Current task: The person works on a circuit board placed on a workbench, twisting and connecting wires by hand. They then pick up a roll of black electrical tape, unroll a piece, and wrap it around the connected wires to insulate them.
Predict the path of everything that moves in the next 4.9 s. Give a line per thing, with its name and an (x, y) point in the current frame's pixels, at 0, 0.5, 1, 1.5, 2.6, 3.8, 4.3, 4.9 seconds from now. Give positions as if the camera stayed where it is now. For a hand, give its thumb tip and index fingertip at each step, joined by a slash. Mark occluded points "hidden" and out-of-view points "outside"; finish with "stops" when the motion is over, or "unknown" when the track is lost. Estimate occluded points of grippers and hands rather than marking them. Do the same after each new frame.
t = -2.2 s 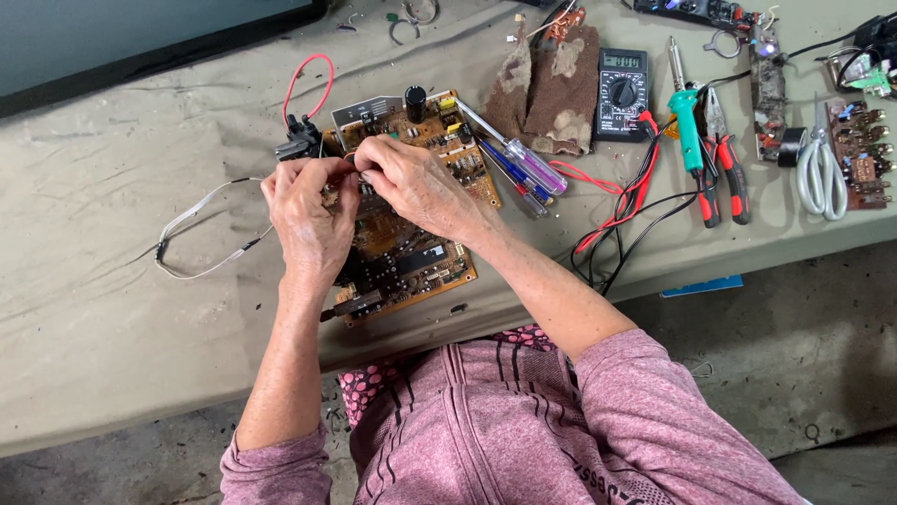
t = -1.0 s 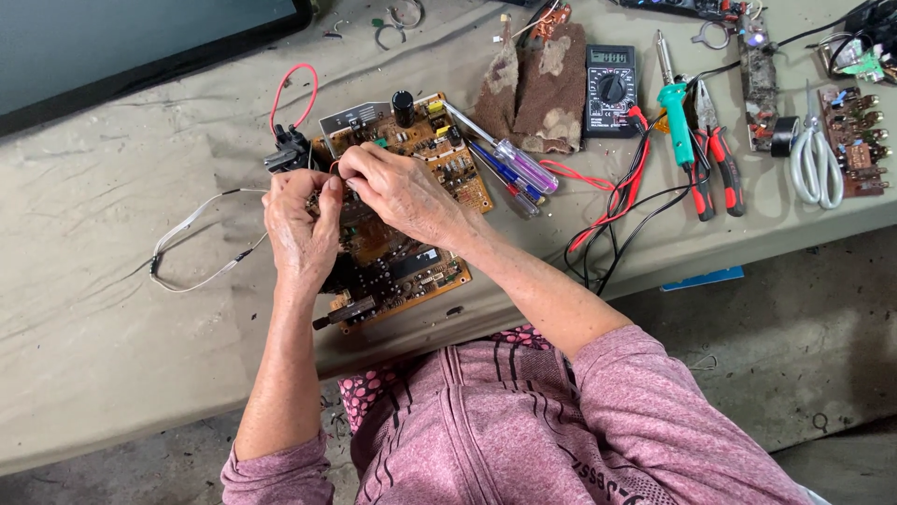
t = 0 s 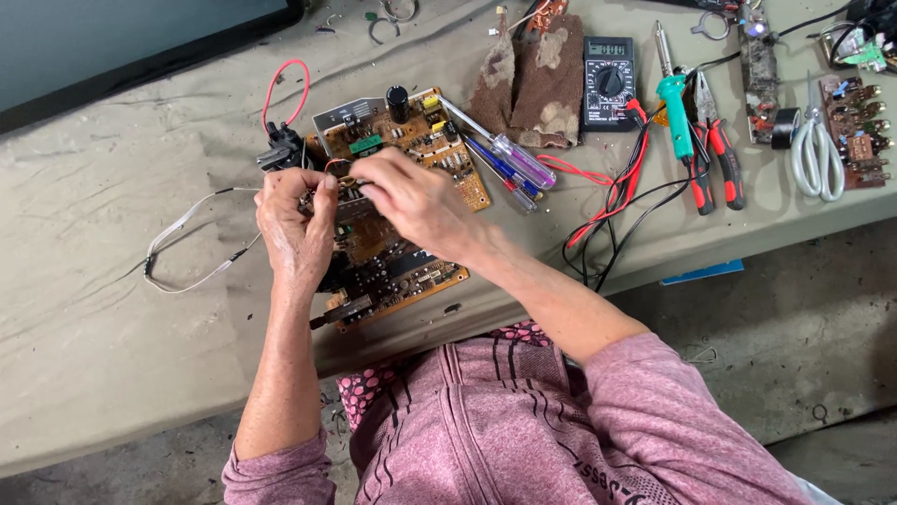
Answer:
roll of black electrical tape: (783, 128) (785, 126) (786, 125) (798, 119) (391, 183) (331, 234) (343, 238) (339, 224)
thin red and white twisted wires: (335, 167) (340, 170) (337, 170) (335, 171) (321, 182) stops
left hand: (329, 180)/(331, 190) (330, 187)/(332, 198) (331, 189)/(333, 195) (329, 190)/(336, 190) (364, 228)/(374, 200) (342, 247)/(332, 195) (349, 255)/(344, 219) (336, 228)/(357, 211)
right hand: (365, 184)/(350, 170) (798, 98)/(837, 80) (788, 129)/(797, 127) (809, 124)/(807, 118) (425, 208)/(428, 188) (377, 241)/(364, 187) (384, 233)/(373, 194) (377, 232)/(355, 181)

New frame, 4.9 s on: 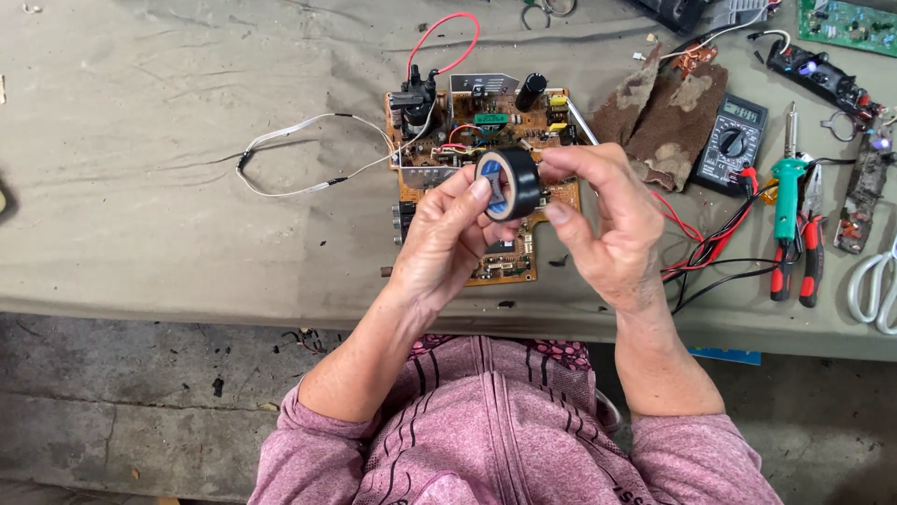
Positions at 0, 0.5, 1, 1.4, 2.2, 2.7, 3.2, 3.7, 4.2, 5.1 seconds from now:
roll of black electrical tape: (507, 184) (511, 180) (527, 173) (529, 183) (534, 178) (536, 173) (541, 168) (550, 168) (543, 172) (527, 183)
left hand: (484, 187)/(503, 178) (484, 178)/(503, 160) (482, 176)/(505, 161) (535, 218)/(524, 196) (522, 214)/(510, 155) (525, 208)/(515, 142) (458, 186)/(488, 201) (436, 198)/(489, 208) (498, 201)/(514, 202) (493, 189)/(517, 155)
right hand: (556, 204)/(553, 147) (514, 208)/(528, 138) (526, 208)/(534, 130) (563, 174)/(521, 147) (563, 174)/(531, 158) (566, 173)/(533, 168) (569, 175)/(547, 173) (544, 198)/(572, 175) (533, 198)/(569, 180) (537, 205)/(547, 149)

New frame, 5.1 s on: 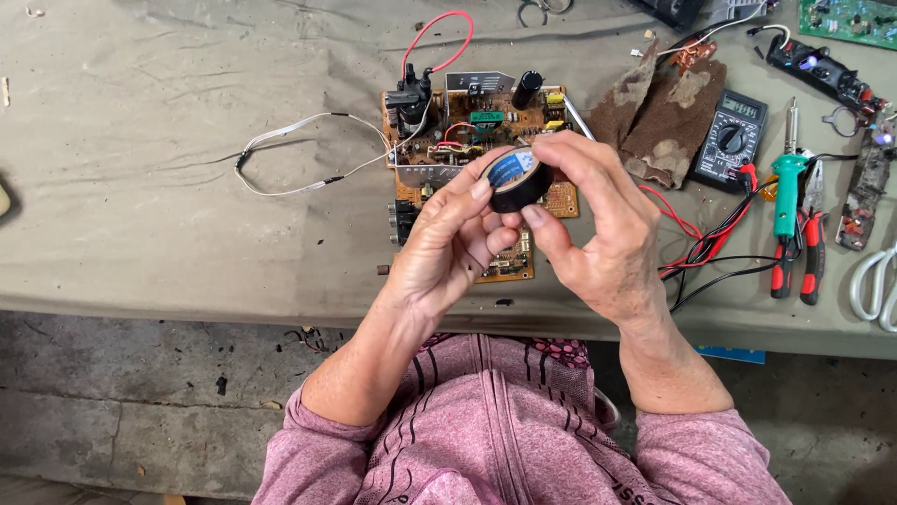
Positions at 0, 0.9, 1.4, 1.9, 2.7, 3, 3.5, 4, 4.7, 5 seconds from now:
roll of black electrical tape: (517, 180) (526, 190) (531, 184) (506, 219) (510, 210) (511, 206) (504, 206) (502, 210) (499, 217) (502, 218)
left hand: (483, 187)/(509, 153) (459, 183)/(475, 164) (465, 194)/(477, 185) (499, 191)/(532, 166) (495, 180)/(538, 154) (499, 180)/(537, 153) (494, 189)/(530, 153) (479, 193)/(521, 151) (475, 204)/(519, 160) (483, 199)/(525, 163)
right hand: (525, 201)/(535, 146) (535, 198)/(540, 166) (536, 202)/(554, 176) (541, 219)/(533, 190) (537, 213)/(537, 207) (537, 197)/(537, 194) (563, 184)/(543, 172) (557, 174)/(545, 191) (564, 182)/(548, 189) (535, 192)/(535, 189)

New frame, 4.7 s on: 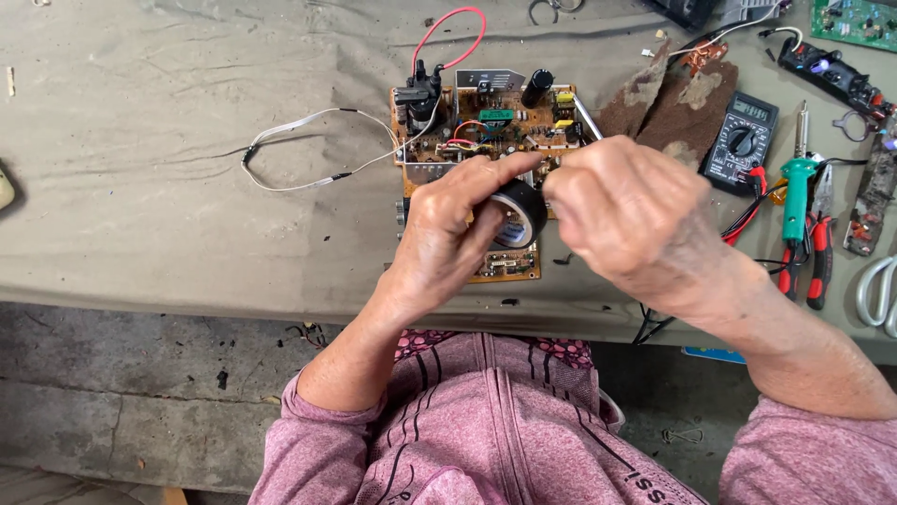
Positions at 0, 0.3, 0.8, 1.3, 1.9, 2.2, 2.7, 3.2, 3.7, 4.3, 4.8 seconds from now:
roll of black electrical tape: (514, 215) (517, 215) (521, 219) (542, 194) (539, 209) (534, 207) (522, 209) (527, 214) (528, 212) (527, 201) (514, 200)
left hand: (489, 201)/(536, 157) (497, 196)/(542, 160) (500, 198)/(546, 162) (530, 222)/(530, 208) (523, 235)/(534, 226) (529, 234)/(534, 222) (527, 235)/(523, 225) (535, 240)/(528, 234) (543, 238)/(527, 230) (542, 225)/(525, 217) (544, 217)/(524, 210)
right hand: (582, 181)/(565, 187) (553, 190)/(553, 187) (577, 186)/(574, 181) (588, 195)/(593, 186) (555, 220)/(556, 174) (559, 222)/(545, 177) (560, 214)/(535, 177) (566, 194)/(542, 179) (580, 186)/(540, 174) (572, 180)/(564, 171) (563, 186)/(559, 198)

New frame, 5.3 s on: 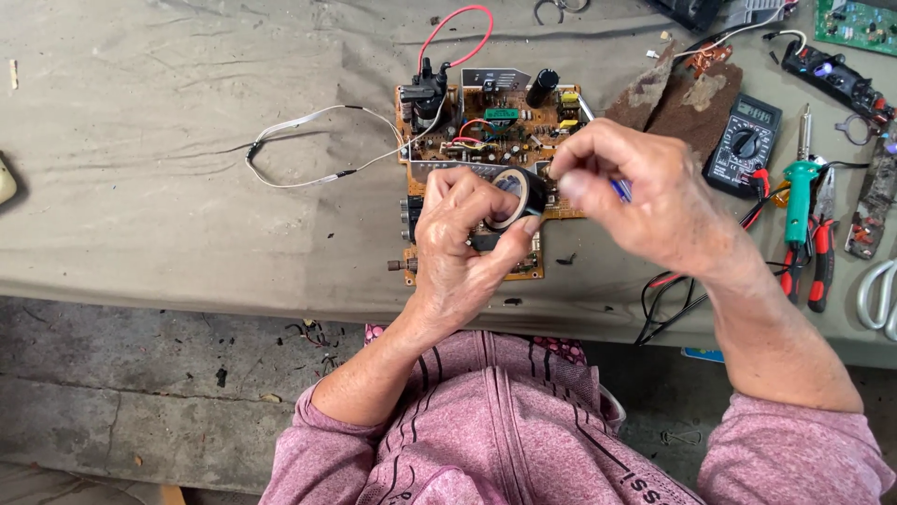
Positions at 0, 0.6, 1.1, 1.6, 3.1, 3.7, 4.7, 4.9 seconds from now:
roll of black electrical tape: (516, 199) (513, 216) (487, 261) (445, 189) (469, 224) (475, 218) (486, 210) (485, 208)
left hand: (531, 217)/(514, 227) (529, 236)/(509, 239) (477, 287)/(474, 283) (457, 218)/(429, 218) (465, 174)/(491, 170) (467, 174)/(486, 156) (472, 168)/(488, 153) (471, 165)/(488, 151)
right hand: (568, 180)/(559, 173) (561, 189)/(564, 190) (556, 210)/(560, 215) (543, 154)/(538, 152) (508, 140)/(487, 129) (496, 146)/(491, 140) stops

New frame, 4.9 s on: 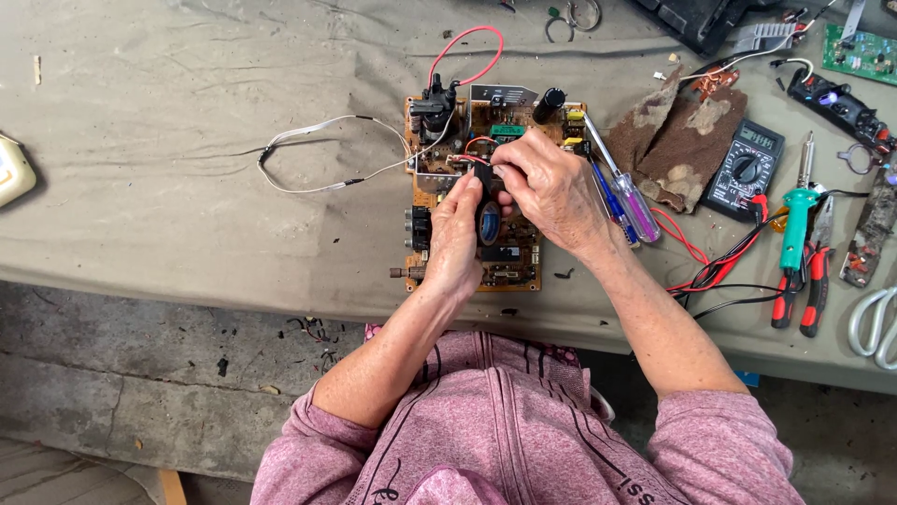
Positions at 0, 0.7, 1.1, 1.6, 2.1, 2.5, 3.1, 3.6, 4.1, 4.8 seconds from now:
right hand: (498, 162)/(494, 162) (503, 161)/(497, 163) (502, 160)/(499, 158) (496, 158)/(495, 156) (500, 157)/(493, 148) (499, 155)/(496, 153) (514, 152)/(496, 149) (504, 155)/(495, 155) (499, 155)/(493, 151) (491, 149)/(486, 147)

